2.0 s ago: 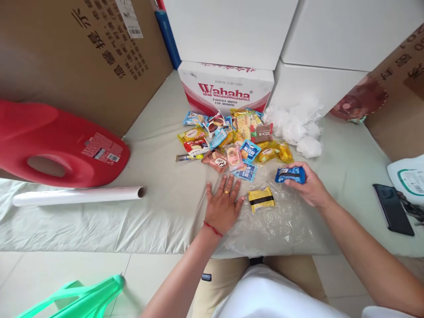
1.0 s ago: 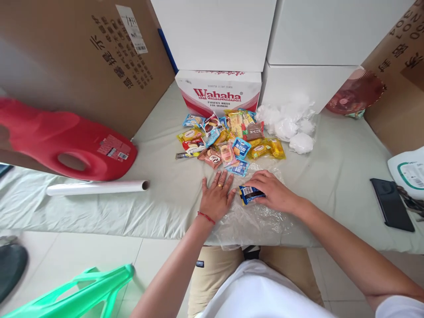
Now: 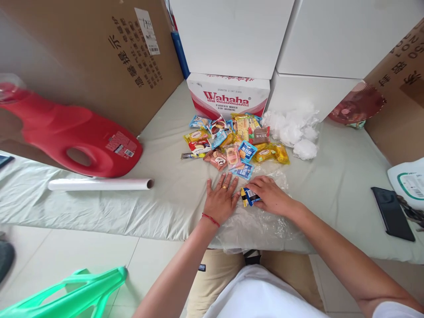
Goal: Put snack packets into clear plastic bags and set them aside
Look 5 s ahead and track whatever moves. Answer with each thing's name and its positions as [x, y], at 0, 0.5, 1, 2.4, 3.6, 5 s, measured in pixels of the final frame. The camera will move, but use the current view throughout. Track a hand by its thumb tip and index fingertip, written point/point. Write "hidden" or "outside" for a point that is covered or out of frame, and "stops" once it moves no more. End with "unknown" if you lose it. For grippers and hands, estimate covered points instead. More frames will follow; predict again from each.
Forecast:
dark blue snack packet: [250, 196] [256, 193] [256, 193] [251, 193] [242, 193] [238, 194]
yellow snack packet with black stripe: [244, 198] [244, 198] [244, 198] [245, 194] [236, 193] hidden
clear plastic bag: [255, 215] [255, 215] [255, 215] [258, 216] [240, 214] [233, 213]
left hand: [239, 192]/[238, 178] [237, 191]/[238, 177] [235, 189]/[236, 176] [255, 216]/[262, 202] [209, 227]/[219, 224] [233, 205]/[243, 200]
right hand: [253, 203]/[244, 188] [266, 216]/[259, 197] [282, 215]/[275, 210] [262, 194]/[257, 195] [255, 196]/[251, 199] [239, 185]/[237, 186]

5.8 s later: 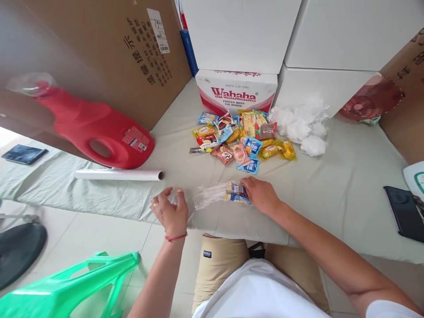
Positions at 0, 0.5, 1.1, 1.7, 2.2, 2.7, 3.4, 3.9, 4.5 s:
yellow snack packet with black stripe: [230, 192] [223, 194] hidden hidden hidden hidden [249, 191] [267, 187] [285, 190]
clear plastic bag: [222, 194] [220, 193] [238, 191] [250, 200] [248, 199] [246, 198] [251, 196] [265, 188] [285, 190]
left hand: [179, 190]/[176, 191] [220, 194]/[218, 203] [244, 201]/[247, 191] [241, 197]/[240, 186] [240, 196]/[226, 178] [238, 196]/[226, 181] [244, 198]/[252, 191] [249, 205]/[248, 191] [284, 204]/[280, 190]
right hand: [246, 187]/[242, 186] [235, 192]/[231, 193] [242, 199]/[236, 196] [258, 194]/[258, 196] [274, 207]/[269, 210] [265, 212]/[264, 216] [252, 192]/[251, 200] [270, 191]/[267, 185] [290, 196]/[286, 183]

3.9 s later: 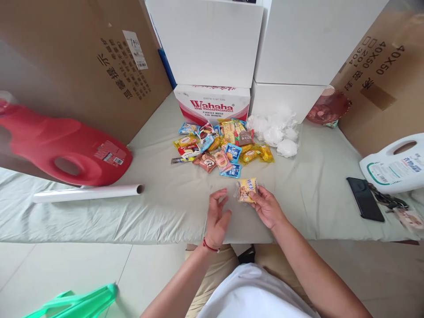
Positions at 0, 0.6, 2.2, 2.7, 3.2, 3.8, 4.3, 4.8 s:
yellow snack packet with black stripe: [247, 190] [264, 190] hidden [314, 122] stops
clear plastic bag: [246, 191] [264, 190] hidden [315, 122] stops
clear plastic bag: hidden hidden hidden hidden [284, 137] [256, 152] [253, 165] [255, 164]
crumpled clear plastic bag: hidden hidden hidden hidden hidden [305, 157] [305, 157] [277, 129]
left hand: [232, 209]/[230, 195] [264, 204]/[260, 192] [257, 188]/[249, 191] [260, 191]/[262, 192] [260, 188]/[262, 189] [242, 160]/[253, 165] [252, 167]/[253, 168] [253, 167]/[254, 167]
right hand: [249, 193]/[247, 188] [268, 196]/[265, 184] unknown

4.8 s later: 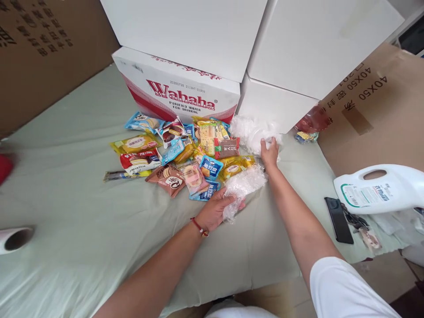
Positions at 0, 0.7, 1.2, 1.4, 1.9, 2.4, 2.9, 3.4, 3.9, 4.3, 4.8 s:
clear plastic bag: [242, 188] [241, 190] [242, 189] [247, 194] [239, 199] [243, 200] [245, 209] [243, 201] [247, 197] [250, 202] [247, 206]
crumpled clear plastic bag: [268, 141] [272, 150] hidden hidden hidden hidden hidden hidden hidden hidden hidden
crumpled clear plastic bag: hidden hidden [259, 175] [264, 183] [290, 168] [269, 138] hidden hidden hidden hidden hidden
left hand: [241, 195]/[240, 191] [240, 197]/[237, 197] [241, 211]/[240, 189] [245, 204]/[244, 202] [242, 201]/[241, 193] [243, 203]/[237, 201] [244, 209]/[238, 199] [231, 190]/[238, 189] [242, 204]/[236, 202] [238, 206]/[234, 204] [232, 186]/[231, 192]
right hand: [264, 140]/[274, 138] [286, 162]/[283, 163] [286, 167]/[281, 163] [264, 178]/[264, 179] [301, 173]/[308, 168] [278, 120]/[276, 124] [259, 217]/[251, 202] [250, 210]/[249, 214] [254, 204]/[255, 208] [251, 200]/[254, 196] [255, 203]/[257, 205]

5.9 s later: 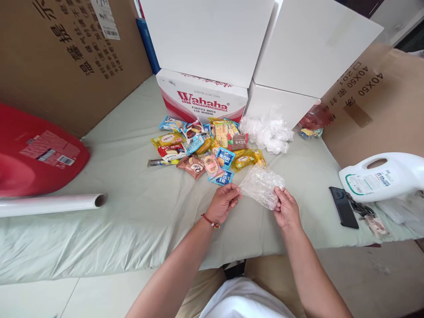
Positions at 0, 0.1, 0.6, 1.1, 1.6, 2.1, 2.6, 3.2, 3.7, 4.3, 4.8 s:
clear plastic bag: [261, 186] [260, 186] [243, 190] [253, 189] [237, 206] [230, 213] [233, 213] [234, 227] [215, 237] [234, 229] [224, 231]
left hand: [244, 188]/[238, 193] [242, 188]/[237, 192] [242, 189]/[238, 192] [231, 187]/[223, 192] [202, 218]/[197, 224] [193, 203]/[185, 205] [236, 225]/[225, 220] [216, 216]/[219, 228] [145, 246]/[137, 244] [216, 205]/[215, 190] [219, 209]/[219, 192]
right hand: [275, 187]/[279, 193] [272, 188]/[275, 193] [244, 196]/[247, 187] [278, 191]/[279, 193] [280, 197]/[277, 199] [259, 199]/[259, 202] [234, 250]/[226, 253] [237, 199]/[236, 205] [250, 201]/[249, 207] [261, 197]/[259, 199] [232, 205]/[228, 189]

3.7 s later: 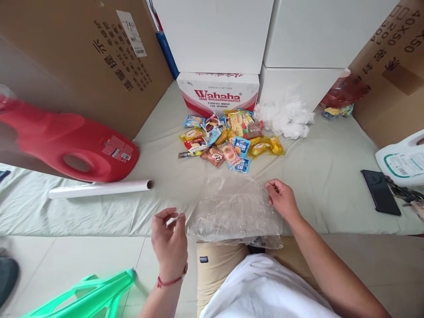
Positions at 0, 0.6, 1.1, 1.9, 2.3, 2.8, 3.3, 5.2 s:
clear plastic bag: [235, 215] [252, 210] [245, 210] stops
pink snack packet: [230, 154] [230, 154] [230, 154] [228, 154] [246, 156] [235, 195] [239, 195] [239, 195]
left hand: [182, 215]/[176, 214] [234, 188]/[233, 176] [237, 192]/[237, 177] [223, 183]/[224, 173] stops
right hand: [265, 184]/[265, 190] [277, 181]/[276, 183] [249, 189]/[245, 175] [227, 161]/[229, 147] [248, 164]/[244, 150] [238, 210]/[231, 192] [249, 153]/[243, 148] [246, 120]/[248, 121]

